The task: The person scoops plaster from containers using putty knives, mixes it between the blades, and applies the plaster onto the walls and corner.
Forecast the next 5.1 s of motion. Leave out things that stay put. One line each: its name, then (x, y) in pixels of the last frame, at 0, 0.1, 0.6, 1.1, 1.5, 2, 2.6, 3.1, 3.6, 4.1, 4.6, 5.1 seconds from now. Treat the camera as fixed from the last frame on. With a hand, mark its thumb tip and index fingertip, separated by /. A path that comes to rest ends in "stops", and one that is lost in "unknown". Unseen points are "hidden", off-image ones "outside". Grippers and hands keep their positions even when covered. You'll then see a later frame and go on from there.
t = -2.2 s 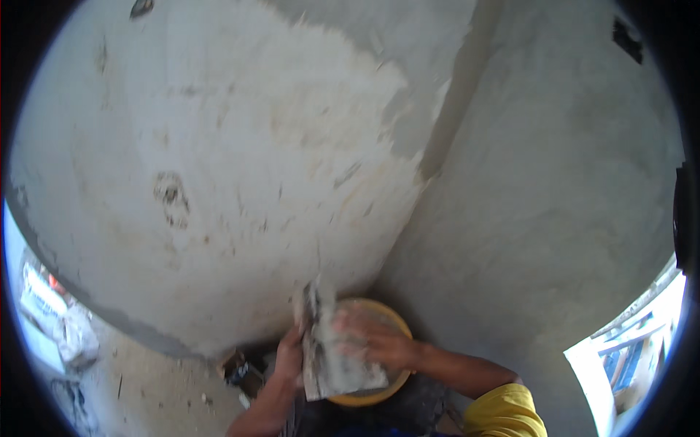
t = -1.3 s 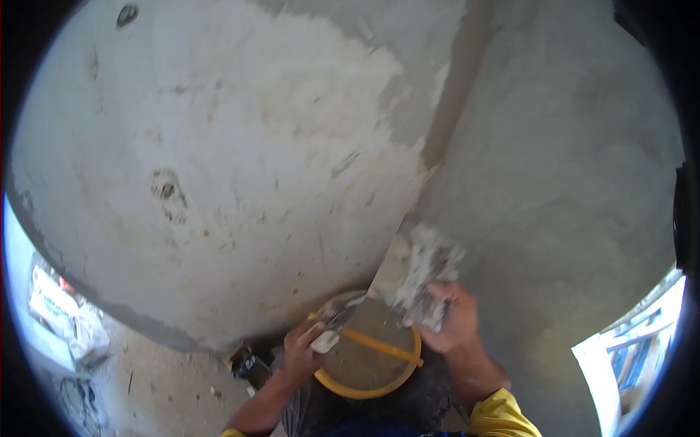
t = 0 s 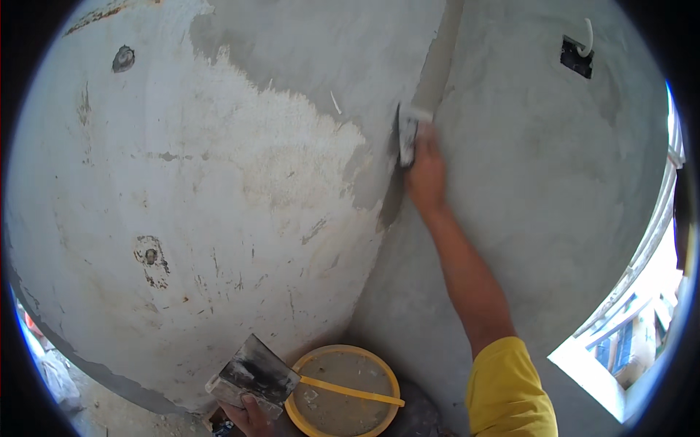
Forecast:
wide putty knife with wooden grip: (255, 377) (259, 379) (258, 376) (263, 378) (264, 382) (267, 389) (273, 388) (275, 390) (276, 400) (303, 400) (306, 397) (347, 380)
small flat metal scraper blade: (411, 133) (405, 167) (427, 83) (445, 44) (421, 118) (376, 240) (452, 34) (405, 175) (372, 255) (356, 315) (356, 363) (382, 363)
left hand: (236, 397)/(211, 380) (255, 390)/(221, 386) (254, 393)/(234, 380) (255, 395)/(232, 383) (247, 394)/(240, 389) (246, 396)/(233, 394) (252, 408)/(236, 391) (262, 406)/(253, 393) (258, 405)/(252, 396) (279, 388)/(293, 381) (282, 382)/(295, 376) (335, 396)/(338, 384)
right hand: (420, 154)/(422, 122) (418, 176)/(420, 143) (431, 109)/(439, 79) (452, 75)/(455, 41) (425, 139)/(430, 104) (377, 249)/(387, 222) (457, 64)/(458, 30) (403, 189)/(413, 154) (373, 265)/(379, 238) (363, 324)/(363, 300) (367, 375)/(352, 362) (388, 369)/(366, 360)

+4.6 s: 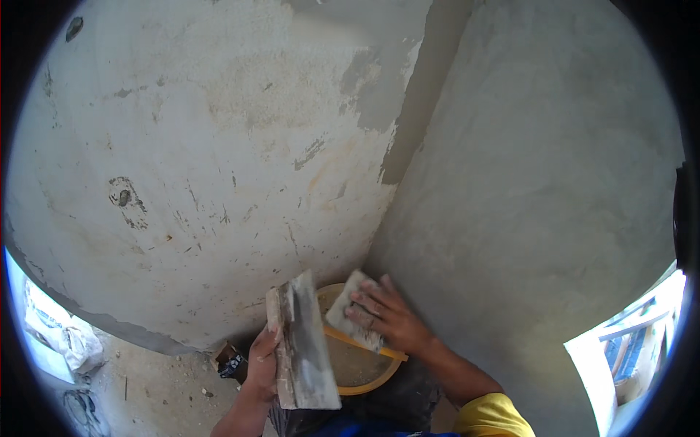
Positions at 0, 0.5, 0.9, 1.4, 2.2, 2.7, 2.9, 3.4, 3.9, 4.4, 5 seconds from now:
wide putty knife with wooden grip: (301, 343) (341, 331) (216, 263) (103, 138) hidden hidden hidden hidden hidden hidden hidden
small flat metal scraper blade: (358, 310) (385, 314) (420, 261) (349, 255) (360, 340) (341, 361) (331, 374) (364, 386) (498, 425) hidden hidden
left hand: (276, 325)/(292, 319) (328, 347)/(329, 336) (196, 281)/(158, 258) (70, 124)/(62, 113) unknown
right hand: (369, 325)/(351, 310) (391, 323)/(369, 308) (411, 275)/(415, 259) (338, 266)/(358, 244) (350, 348)/(343, 354) (322, 370)/(324, 370) (314, 368)/(307, 370) (357, 388)/(352, 386) outside/(476, 434) unknown

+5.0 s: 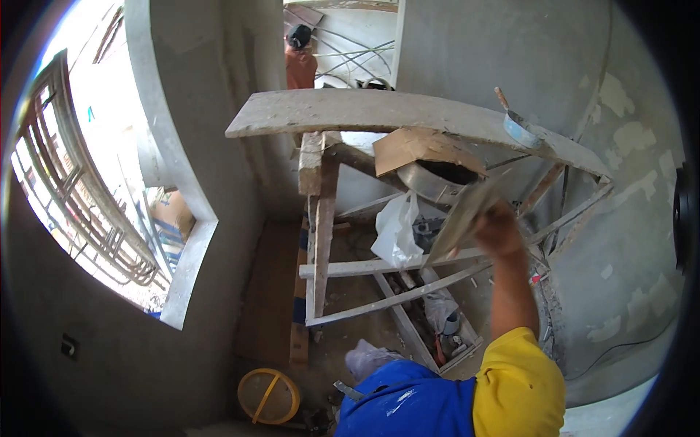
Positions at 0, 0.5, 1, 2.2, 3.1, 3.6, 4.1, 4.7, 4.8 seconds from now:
wide putty knife with wooden grip: hidden hidden hidden (499, 169) (495, 170) (518, 184) (555, 131) (430, 375) (439, 394)
small flat metal scraper blade: (465, 216) (556, 113) (531, 118) (522, 129) (525, 131) (523, 124) (550, 113) (451, 314) (467, 371)
right hand: (479, 220)/(463, 200) (561, 109)/(561, 103) (535, 113)/(534, 108) (528, 129)/(529, 126) (525, 129)/(521, 125) (529, 121)/(526, 117) (555, 127)/(544, 122) (463, 317)/(451, 312) (474, 367)/(471, 371)

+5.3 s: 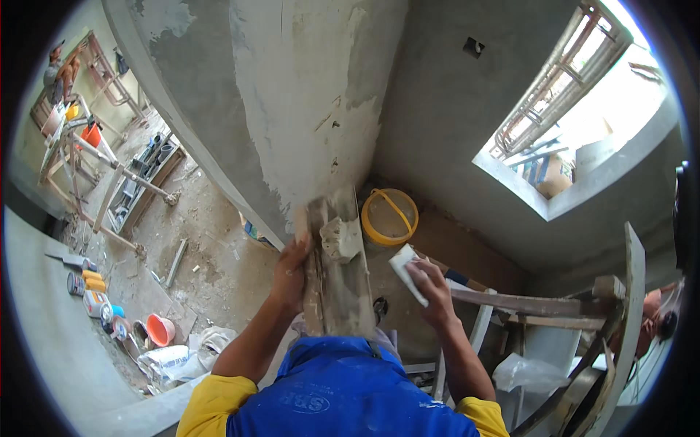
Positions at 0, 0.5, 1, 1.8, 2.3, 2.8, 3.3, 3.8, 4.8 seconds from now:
wide putty knife with wooden grip: (335, 262) (389, 211) (405, 185) (316, 146) (270, 148) (340, 173) (379, 188) (372, 172) (301, 201)
small flat metal scraper blade: (411, 273) (447, 224) (446, 177) (455, 153) (410, 167) (406, 170) (397, 185) (405, 175) (384, 147)
left hand: (307, 231)/(325, 226) (379, 211)/(364, 201) (400, 196)/(399, 178) (303, 133)/(281, 135) (272, 127)/(254, 113) unknown
right hand: (410, 284)/(407, 267) (461, 220)/(450, 214) (459, 174)/(449, 169) (459, 155)/(450, 150) (409, 173)/(407, 168) (404, 174)/(402, 170) (397, 188)/(393, 180) (411, 175)/(404, 171) (388, 150)/(387, 140)

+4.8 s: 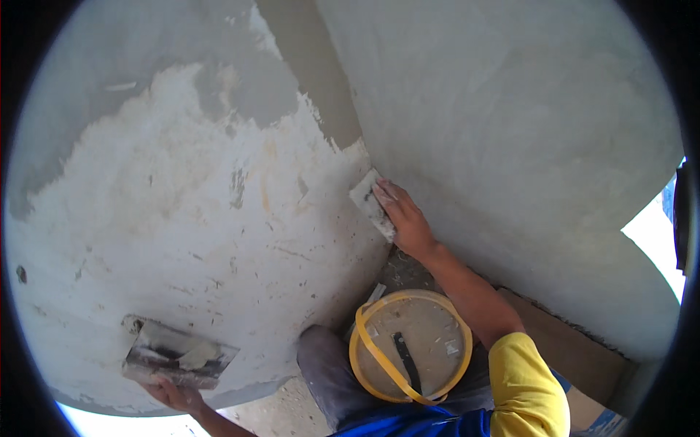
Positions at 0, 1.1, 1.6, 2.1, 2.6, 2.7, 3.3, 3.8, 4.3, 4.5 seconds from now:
small flat metal scraper blade: (375, 204) (357, 191) (345, 169) (363, 207) (381, 228) (371, 209) (367, 209) (340, 154) (348, 177) (330, 138)
left hand: (155, 374)/(136, 358) (135, 368)/(125, 344) (134, 370)/(121, 344) (130, 367)/(113, 349) (132, 367)/(119, 346) (133, 367)/(122, 346) (131, 362)/(130, 339) (136, 365)/(136, 343) (139, 366)/(130, 342) (139, 362)/(128, 338)
right hand: (390, 209)/(378, 184) (368, 196)/(361, 173) (355, 177)/(347, 151) (371, 211)/(363, 195) (390, 229)/(380, 211) (382, 216)/(372, 195) (376, 215)/(365, 195) (353, 169)/(343, 143) (363, 192)/(353, 168) (342, 155)/(333, 125)

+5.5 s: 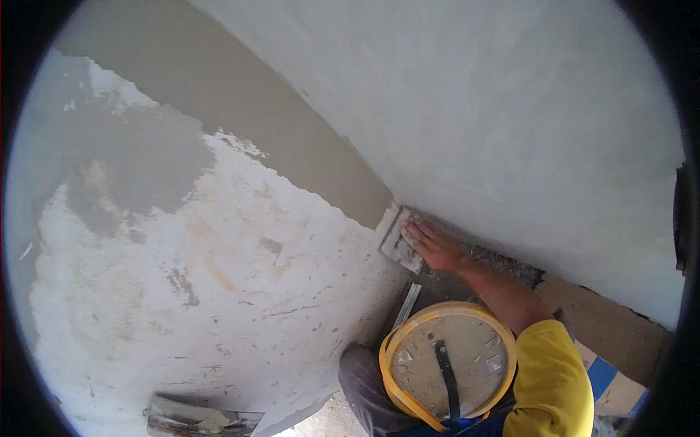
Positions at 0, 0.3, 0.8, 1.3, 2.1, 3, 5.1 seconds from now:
wide putty knife with wooden grip: (203, 418) (202, 416) (203, 417) (204, 416) (218, 405) (344, 354) (214, 410)
small flat metal scraper blade: (404, 238) (327, 187) (333, 189) (383, 224) (438, 247) (528, 311) (431, 248)
left hand: (168, 436)/(156, 417) (173, 420)/(167, 406) (171, 436)/(156, 411) (170, 435)/(154, 416) (200, 424)/(184, 406) (324, 368)/(312, 341) (196, 430)/(175, 422)
right hand: (417, 242)/(402, 226) (356, 200)/(333, 174) (347, 195)/(332, 165) (393, 226)/(382, 209) (455, 254)/(440, 236) (510, 334)/(504, 312) (427, 246)/(423, 234)

